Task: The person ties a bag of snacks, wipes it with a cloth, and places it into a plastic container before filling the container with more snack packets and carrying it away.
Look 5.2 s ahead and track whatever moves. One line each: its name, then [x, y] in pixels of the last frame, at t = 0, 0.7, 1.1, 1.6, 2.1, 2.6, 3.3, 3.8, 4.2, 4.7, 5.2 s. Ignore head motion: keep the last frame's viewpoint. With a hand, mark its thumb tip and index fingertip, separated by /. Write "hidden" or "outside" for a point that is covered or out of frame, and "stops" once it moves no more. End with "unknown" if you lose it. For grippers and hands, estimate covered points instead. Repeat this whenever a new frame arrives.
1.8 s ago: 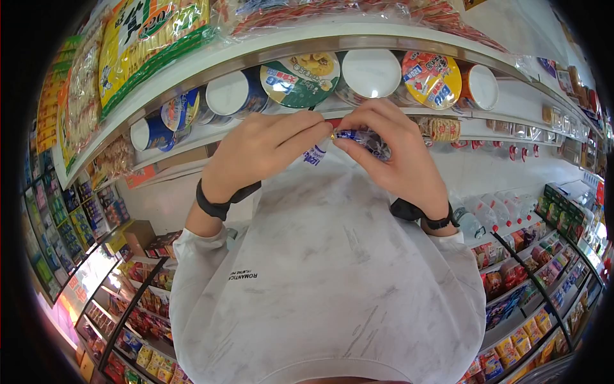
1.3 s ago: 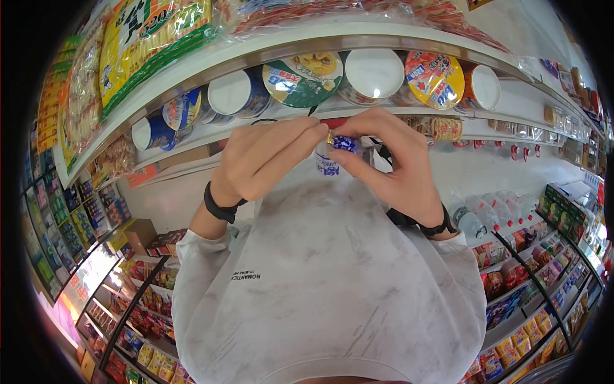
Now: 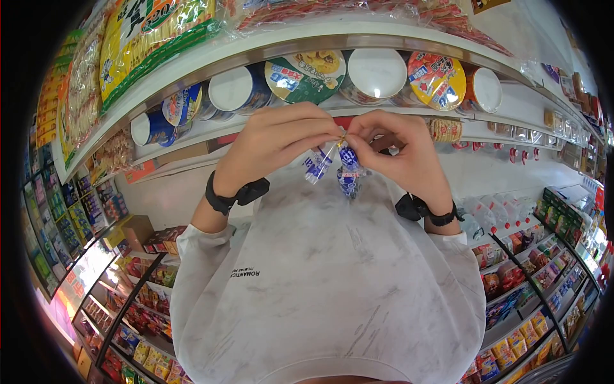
blue and clear snack bag: [347, 163] [348, 163] [351, 187] [354, 184] [341, 139] [342, 164] [345, 159] [335, 159] [336, 164] [337, 176] [338, 176]
left hand: [327, 141]/[334, 129] [327, 138]/[332, 128] [325, 181]/[331, 161] [334, 192]/[347, 180] [312, 118]/[325, 113] [311, 124]/[328, 118] [320, 146]/[334, 130] [323, 149]/[326, 139] [322, 155]/[324, 150] [318, 174]/[323, 165] [319, 172]/[325, 165]
right hand: [351, 144]/[350, 132] [353, 143]/[351, 135] [349, 163]/[347, 165] [354, 157]/[347, 159] [358, 137]/[353, 120] [355, 148]/[350, 136] [350, 152]/[348, 141] [343, 157]/[343, 147] [342, 163]/[343, 154] [344, 172]/[342, 163] [342, 172]/[342, 162]

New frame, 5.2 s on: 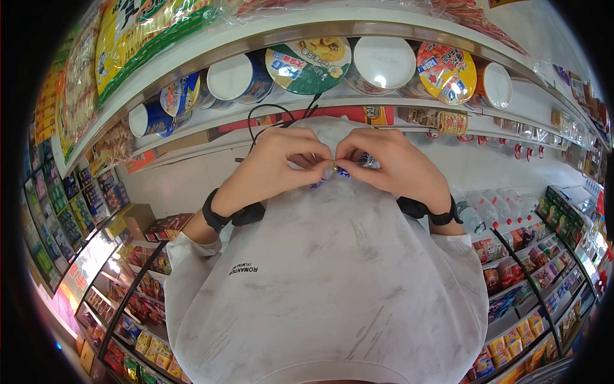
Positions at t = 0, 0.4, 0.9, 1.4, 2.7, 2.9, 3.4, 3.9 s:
left hand: [321, 167]/[329, 159] [324, 168]/[330, 159] [325, 171]/[331, 161] [328, 171]/[334, 162] [333, 172]/[340, 169] [335, 174]/[337, 172] [339, 174]/[339, 172] [338, 179]/[340, 176]
right hand: [346, 167]/[346, 156] [348, 169]/[347, 158] [350, 172]/[346, 161] [352, 174]/[348, 162] [352, 176]/[351, 166] stops

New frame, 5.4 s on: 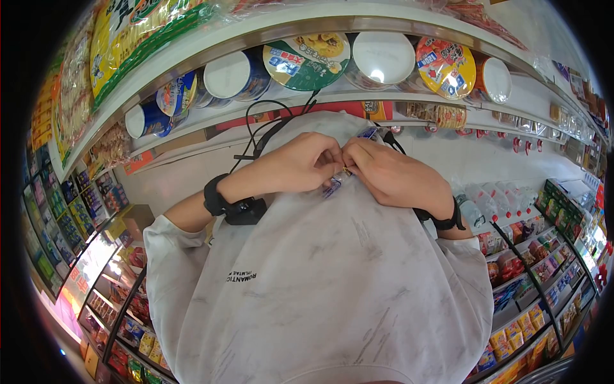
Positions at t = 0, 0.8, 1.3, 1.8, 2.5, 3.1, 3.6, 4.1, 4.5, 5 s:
blue and clear snack bag: [346, 171] [342, 173] [347, 151] [347, 148] [350, 144] [353, 139] [351, 138] [347, 135] stops
left hand: [339, 169]/[338, 171] [335, 168]/[335, 169] [335, 170]/[336, 169] [336, 170]/[338, 171] [340, 165]/[340, 165] [337, 167]/[340, 158] [336, 170]/[338, 168] [339, 170]/[333, 164] [337, 174]/[330, 168] [342, 177]/[334, 169]
right hand: [368, 174]/[356, 163] [354, 172]/[354, 161] [355, 173]/[355, 163] [356, 176]/[354, 167] [359, 174]/[357, 163] [365, 166]/[365, 155] [362, 172]/[363, 160] [361, 163]/[363, 154] [362, 169]/[364, 161] [362, 175]/[369, 163]

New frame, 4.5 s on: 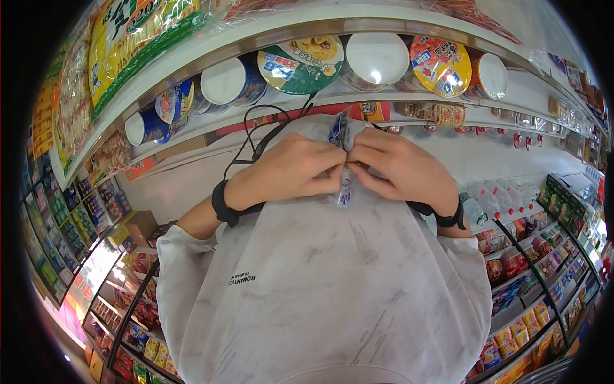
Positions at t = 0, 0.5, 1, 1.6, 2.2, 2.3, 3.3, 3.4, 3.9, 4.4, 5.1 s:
blue and clear snack bag: [341, 137] [339, 137] [339, 135] [335, 130] [335, 110] [335, 107] [337, 16] outside outside outside outside
left hand: [334, 176]/[326, 171] [339, 179]/[330, 172] [341, 180]/[332, 170] [318, 147]/[312, 140] [316, 86]/[323, 68] [311, 80]/[315, 63] [335, 72]/[320, 20] [332, 58]/[314, 8] outside [288, 23]/[293, 29] [261, 52]/[268, 53]
right hand: [357, 171]/[359, 162] [358, 176]/[364, 164] [355, 177]/[365, 164] [359, 150]/[347, 121] [333, 92]/[334, 76] [330, 88]/[333, 71] [368, 17]/outside [364, 25]/outside [455, 13]/outside unknown

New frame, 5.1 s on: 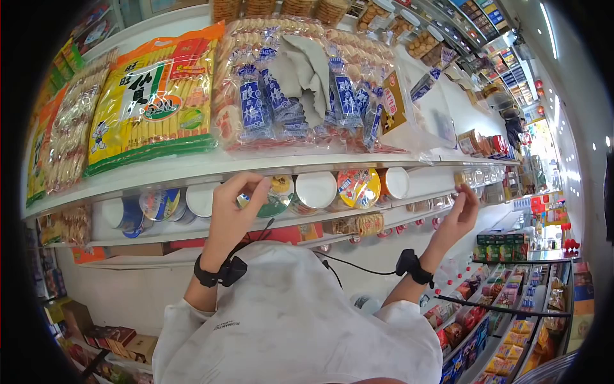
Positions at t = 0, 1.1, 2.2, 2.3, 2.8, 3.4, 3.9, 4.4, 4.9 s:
blue and clear snack bag: [426, 83] [424, 78] [390, 178] [349, 190] [293, 174] [299, 176] [302, 175] [306, 223] [309, 235]
left hand: [266, 184]/[266, 185] [255, 180]/[258, 183] [321, 215]/[308, 158] [334, 237]/[323, 171] [294, 197]/[287, 160] [289, 193]/[299, 163] [305, 198]/[306, 165] [273, 185]/[283, 165] [266, 185]/[278, 168]
right hand: [462, 194]/[464, 186] [408, 79]/[422, 68] [417, 158]/[460, 138] [364, 169]/[406, 131] [310, 194]/[323, 143] [327, 172]/[322, 135] [332, 154]/[325, 130] [303, 186]/[281, 185] [299, 191]/[280, 192]

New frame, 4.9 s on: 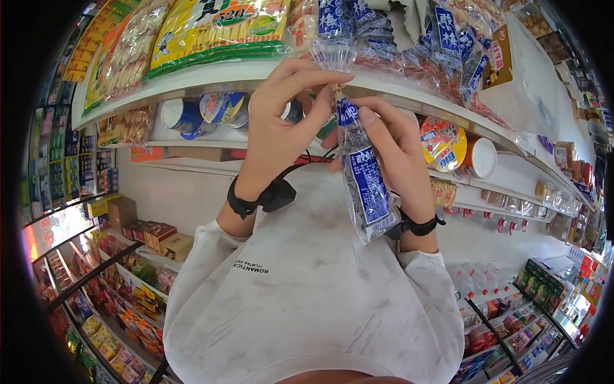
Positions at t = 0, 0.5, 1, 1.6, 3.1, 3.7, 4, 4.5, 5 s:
blue and clear snack bag: [363, 171] [364, 170] [358, 119] [310, 85] [301, 87] [291, 82] [308, 87] [311, 77] [258, 102]
gray cloth: [399, 16] [399, 16] [399, 16] outside [336, 91] [318, 88] [346, 74] [359, 85] [335, 63]
left hand: [324, 94]/[343, 77] [332, 90]/[346, 76] [348, 99]/[340, 47] [325, 89]/[298, 34] [279, 64]/[284, 47] [264, 52]/[276, 44] [271, 55]/[282, 45] [325, 88]/[309, 47] [202, 66]/[256, 35]
right hand: [363, 110]/[341, 107] [359, 112]/[345, 111] [355, 105]/[374, 78] [391, 13]/outside [358, 105]/[351, 62] [296, 112]/[313, 77] [329, 94]/[337, 73] [335, 110]/[335, 78] [332, 96]/[334, 62]

